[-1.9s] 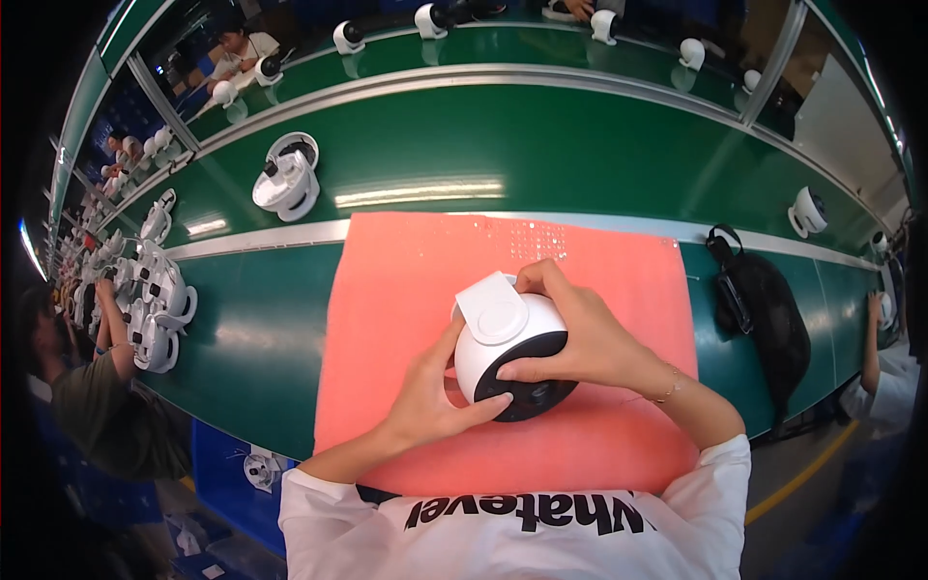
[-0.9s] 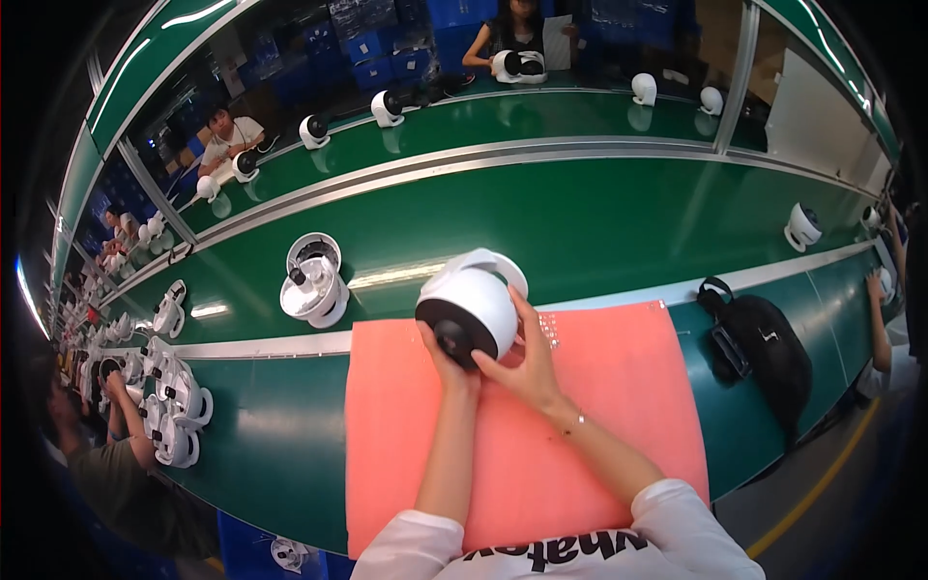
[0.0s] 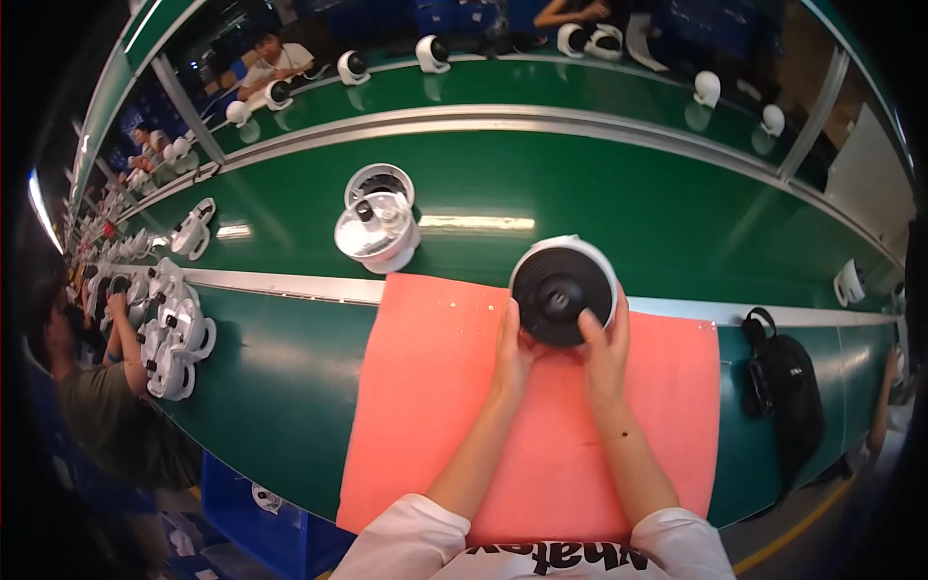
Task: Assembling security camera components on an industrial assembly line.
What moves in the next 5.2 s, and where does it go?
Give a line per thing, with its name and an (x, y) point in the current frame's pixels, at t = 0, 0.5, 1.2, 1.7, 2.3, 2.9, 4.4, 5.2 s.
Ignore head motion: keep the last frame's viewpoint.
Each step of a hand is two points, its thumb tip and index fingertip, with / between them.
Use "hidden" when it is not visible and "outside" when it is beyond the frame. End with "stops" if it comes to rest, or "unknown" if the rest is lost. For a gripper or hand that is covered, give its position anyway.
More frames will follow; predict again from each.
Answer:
white dome security camera: (564, 290) (614, 238) (800, 282) stops
white dome security camera: (377, 223) (391, 220) (430, 266) (484, 350) (530, 487) (535, 479) (524, 462) (454, 369)
left hand: (498, 299)/(512, 286) (388, 249)/(374, 252) (351, 267)/(383, 264) (408, 287)/(432, 293) (566, 443)/(568, 442) (505, 524)/(488, 490) (497, 505)/(473, 486) (383, 484)/(403, 383)
right hand: (581, 312)/(604, 277) (635, 256)/(630, 262) (539, 403)/(537, 370) (573, 454)/(535, 459) (601, 546)/(599, 499) (569, 497)/(564, 459) (539, 475)/(533, 432) (490, 518)/(521, 395)

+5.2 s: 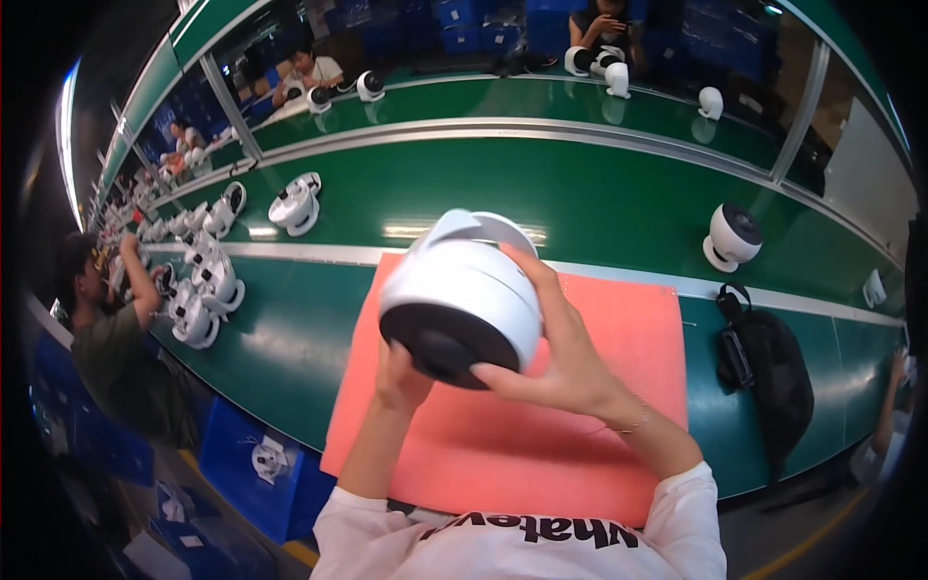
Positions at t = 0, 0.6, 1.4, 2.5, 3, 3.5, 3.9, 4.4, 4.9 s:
white dome security camera: (460, 302) (557, 212) (713, 232) stops
left hand: (390, 339)/(418, 275) (489, 254)/(486, 241) (319, 453)/(334, 459) (400, 545)/(405, 538) (550, 286)/(546, 293) (550, 296)/(551, 308) (550, 304)/(550, 314) (555, 296)/(554, 308) (421, 224)/(396, 245)
right hand: (477, 370)/(504, 250) (573, 219)/(563, 213) (649, 242)/(637, 254) (587, 258)/(586, 261) (554, 267)/(555, 266) (553, 275)/(552, 276) (553, 278)/(551, 280) (559, 273)/(554, 275) (542, 284)/(540, 287)

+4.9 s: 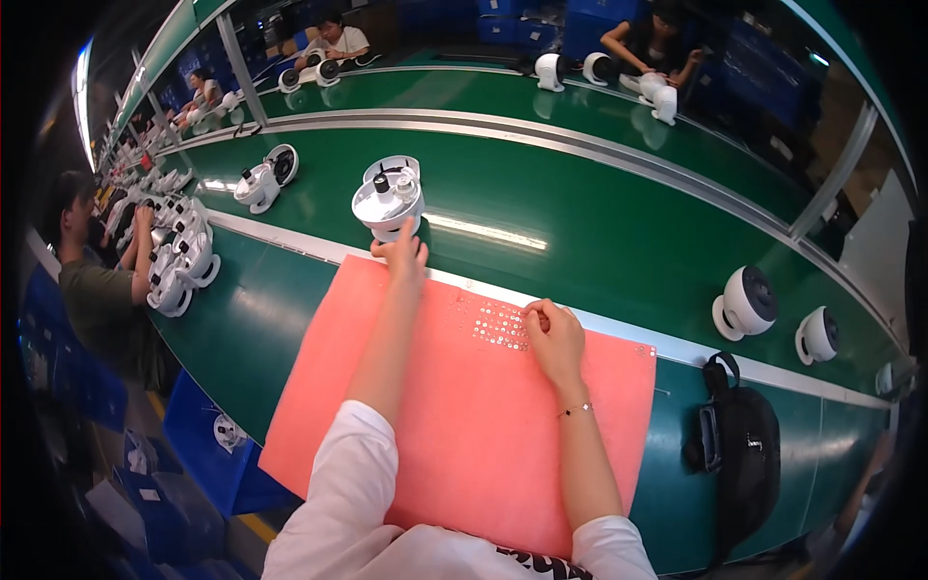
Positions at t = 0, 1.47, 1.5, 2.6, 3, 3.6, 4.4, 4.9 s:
white dome security camera: (389, 199) (413, 198) (412, 196) (376, 244) (384, 236) (381, 242) (347, 233) (328, 242)
left hand: (413, 219)/(384, 236) (436, 218)/(416, 214) (435, 219)/(415, 214) (451, 216)/(479, 238) (462, 226)/(487, 242) (460, 236)/(483, 247) (435, 228)/(464, 243) (415, 218)/(452, 228)
right hand: (535, 314)/(532, 316) outside outside outside outside outside outside outside

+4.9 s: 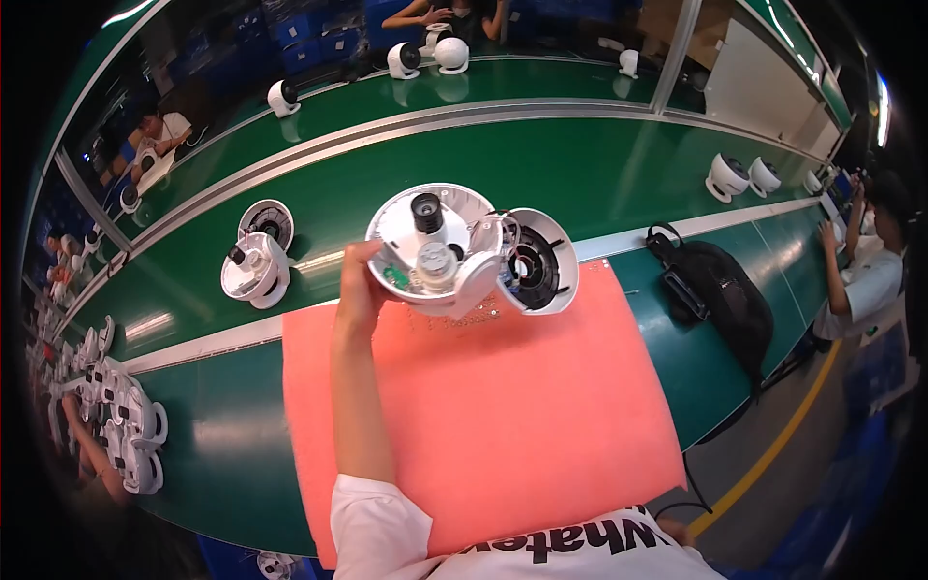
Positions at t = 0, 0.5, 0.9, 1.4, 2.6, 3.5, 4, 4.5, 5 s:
white dome security camera: (442, 249) (480, 252) (449, 290) (562, 436) (561, 422) (556, 419) (555, 420) (526, 384) (482, 238)
left hand: (372, 237)/(404, 232) (378, 230)/(409, 227) (356, 260)/(392, 253) (565, 362)/(557, 367) (570, 463)/(518, 458) (563, 457)/(509, 486) (543, 453)/(514, 454) (535, 445)/(446, 366) (320, 306)/(337, 246)
right hand: (679, 523)/(672, 526) (787, 449)/(796, 414) (589, 333)/(590, 333) (643, 446)/(586, 417) (565, 386)/(543, 367) (591, 444)/(560, 412) (563, 389)/(538, 365) (541, 417)/(517, 322) (444, 337)/(469, 211)

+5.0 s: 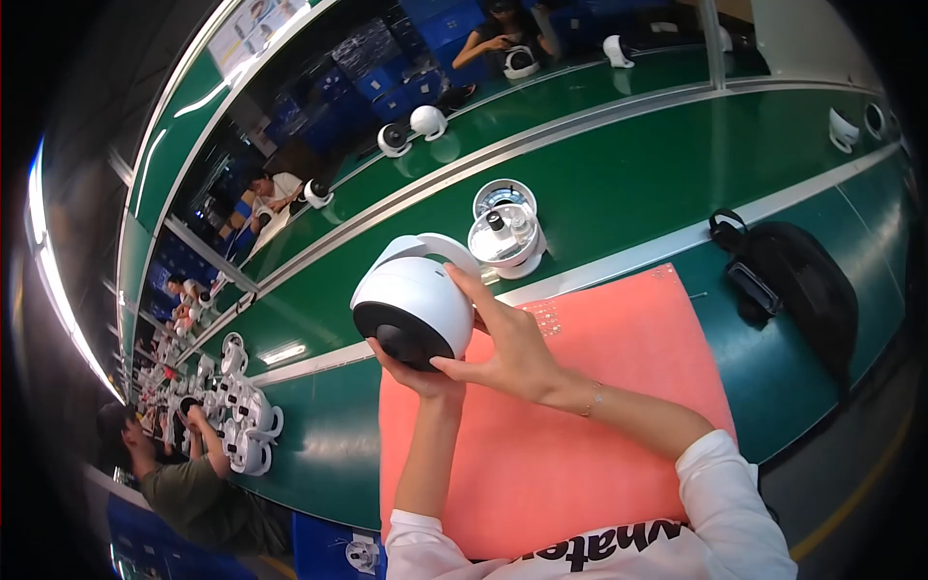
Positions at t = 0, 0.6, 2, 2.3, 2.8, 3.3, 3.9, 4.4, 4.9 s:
white dome security camera: (415, 303) (441, 261) (468, 260) stops
white dome security camera: (506, 232) (506, 232) (460, 313) (488, 388) (584, 405) (592, 407) (580, 408) (572, 415) (564, 420)
left hand: (363, 343)/(384, 295) (402, 257)/(420, 262) (374, 294)/(408, 292) (463, 346)/(478, 353) (494, 403)/(480, 374) (546, 476)/(494, 426) (514, 450)/(485, 470) (502, 446)/(478, 472) (497, 448)/(473, 469)
right hand: (437, 365)/(454, 264) (530, 413)/(508, 378) (591, 321)/(579, 329) (590, 364)/(585, 332) (583, 421)/(544, 388) (567, 431)/(545, 381) (509, 371)/(549, 372) (511, 370)/(548, 370) (534, 445)/(507, 420)

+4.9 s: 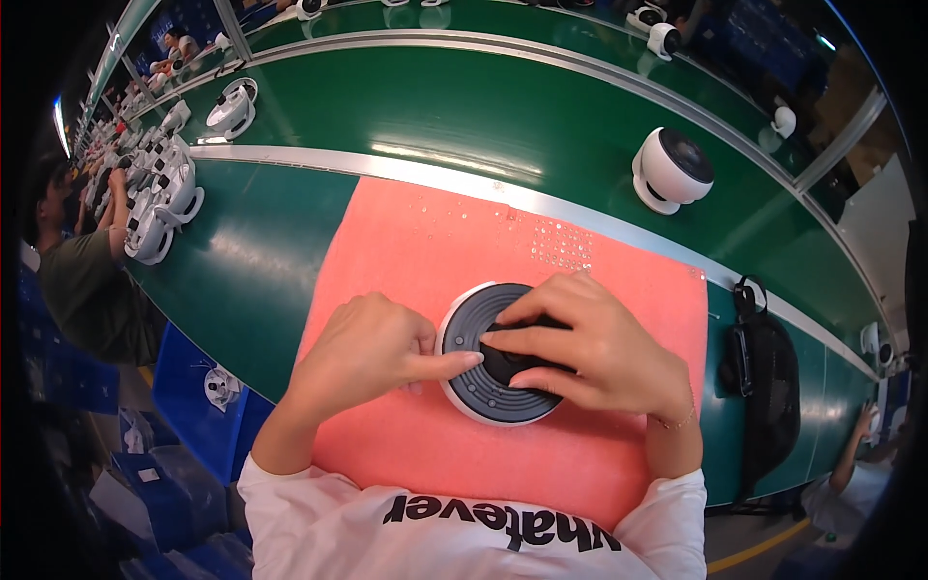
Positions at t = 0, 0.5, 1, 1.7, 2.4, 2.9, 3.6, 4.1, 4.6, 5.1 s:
white dome security camera: (503, 352) (510, 356) (544, 304) (675, 163) (630, 155) (641, 166) (709, 172) (727, 176) stops
left hand: (458, 362)/(413, 372) (479, 375)/(477, 330) (502, 359)/(478, 224) unknown
right hand: (523, 389)/(506, 340) (517, 322)/(505, 296) (527, 314)/(557, 233) (543, 236)/(627, 150) (545, 232)/(637, 171) (574, 237)/(626, 175) (709, 200)/(677, 184) (634, 192)/(635, 208) (553, 251)/(552, 241) (550, 244)/(550, 236)

